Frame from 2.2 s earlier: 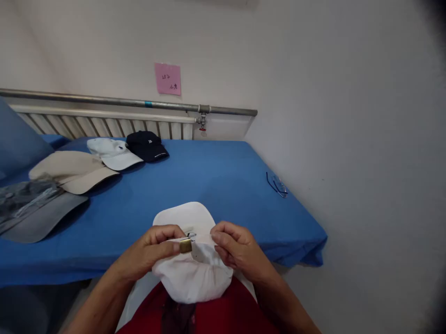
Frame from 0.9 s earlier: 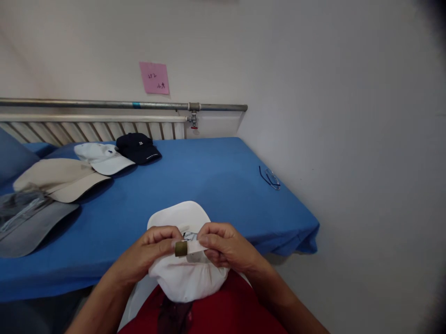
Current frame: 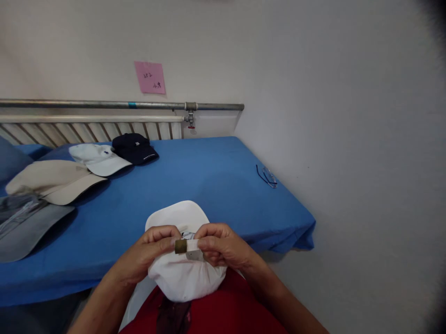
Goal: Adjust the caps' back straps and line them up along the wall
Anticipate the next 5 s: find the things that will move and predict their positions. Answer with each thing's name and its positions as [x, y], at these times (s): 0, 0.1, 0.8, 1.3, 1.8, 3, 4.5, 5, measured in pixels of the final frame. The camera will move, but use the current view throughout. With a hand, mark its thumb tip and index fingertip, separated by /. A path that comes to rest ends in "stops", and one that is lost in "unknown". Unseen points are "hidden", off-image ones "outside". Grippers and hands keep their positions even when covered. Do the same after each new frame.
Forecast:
left hand: [181, 239]/[177, 249] [183, 239]/[177, 250] [182, 239]/[177, 248] [182, 237]/[176, 249] [180, 238]/[179, 245] [178, 249]/[175, 243] [182, 248]/[181, 242] [178, 242]/[170, 255]
right hand: [196, 243]/[198, 242] [196, 242]/[199, 243] [194, 241]/[197, 244] [195, 242]/[198, 244] [191, 243]/[194, 248] [191, 248]/[192, 250] [194, 248]/[193, 238] [193, 246]/[192, 241]

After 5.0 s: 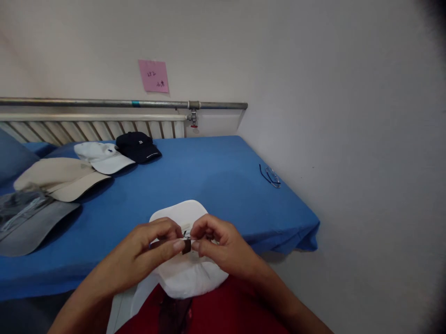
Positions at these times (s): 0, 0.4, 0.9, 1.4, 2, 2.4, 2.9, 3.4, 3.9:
left hand: [180, 241]/[172, 253] [170, 238]/[166, 253] [176, 240]/[173, 251] [177, 239]/[172, 252] [175, 238]/[164, 251] [178, 244]/[182, 241] [191, 246]/[186, 254] [187, 240]/[177, 260] [193, 252]/[188, 258]
right hand: [195, 245]/[194, 239] [209, 250]/[206, 239] [193, 253]/[192, 233] [180, 255]/[179, 243] [183, 253]/[180, 243] [183, 253]/[180, 239] [195, 249]/[194, 253] [196, 249]/[195, 255] [195, 244]/[199, 253]

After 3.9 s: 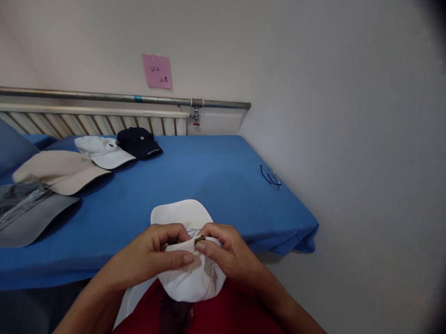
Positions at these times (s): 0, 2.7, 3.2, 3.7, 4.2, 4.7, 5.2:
white CK baseball cap: [188, 250] [195, 169] [193, 172] [194, 171] [194, 171] [194, 178] [193, 179]
left hand: [195, 251]/[189, 256] [181, 157]/[183, 162] [179, 161]/[179, 156] [176, 160]/[181, 154] [174, 157]/[184, 152] [177, 161]/[184, 158] [178, 162]/[184, 158]
right hand: [196, 243]/[200, 252] [214, 157]/[205, 160] [213, 157]/[202, 160] [214, 155]/[209, 156] [214, 155]/[209, 155] [213, 155]/[208, 156] [211, 161]/[210, 159]

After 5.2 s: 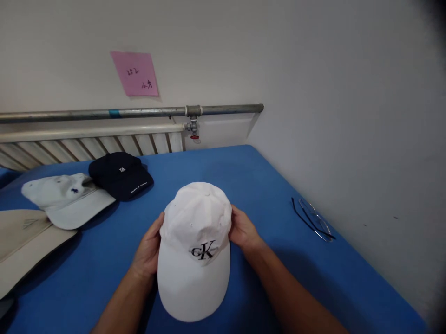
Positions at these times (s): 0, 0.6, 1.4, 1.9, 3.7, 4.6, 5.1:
white CK baseball cap: [195, 247] [201, 250] [204, 240] [196, 241] [224, 150] [246, 156] [249, 157]
left hand: [170, 216]/[179, 212] [175, 238]/[184, 232] [176, 230]/[183, 221] [169, 229]/[176, 218] [152, 214]/[159, 203] unknown

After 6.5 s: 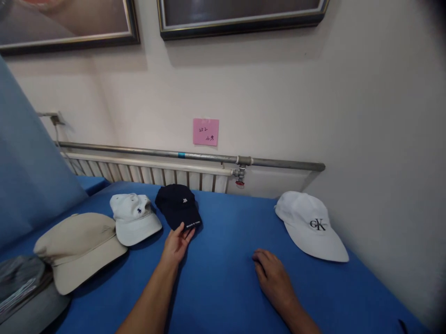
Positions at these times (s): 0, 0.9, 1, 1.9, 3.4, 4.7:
navy baseball cap: [179, 207] [232, 277] [232, 276] [213, 273] [206, 303] [207, 312]
left hand: [184, 224]/[182, 222] [191, 250]/[188, 239] [190, 248]/[185, 233] [187, 260]/[197, 256] [187, 294]/[187, 295] [194, 307]/[187, 313]
right hand: [257, 260]/[250, 259] [268, 264]/[260, 262] [265, 264]/[259, 257] [243, 291]/[240, 263] [261, 325]/[251, 300] [213, 308]/[215, 322]

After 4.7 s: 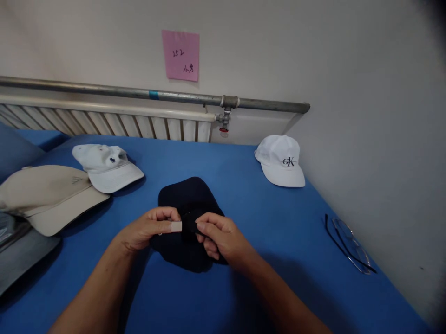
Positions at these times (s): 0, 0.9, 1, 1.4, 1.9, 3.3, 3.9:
left hand: [179, 225]/[174, 230] [180, 229]/[175, 232] [180, 230]/[175, 233] [184, 229]/[178, 234] [186, 232]/[180, 236] [183, 226]/[177, 231] [183, 234]/[175, 245]
right hand: [196, 223]/[198, 231] [191, 231]/[193, 239] [191, 231]/[192, 238] [189, 230]/[191, 237] [195, 236]/[196, 229] [186, 242]/[182, 230] [185, 253]/[181, 238]

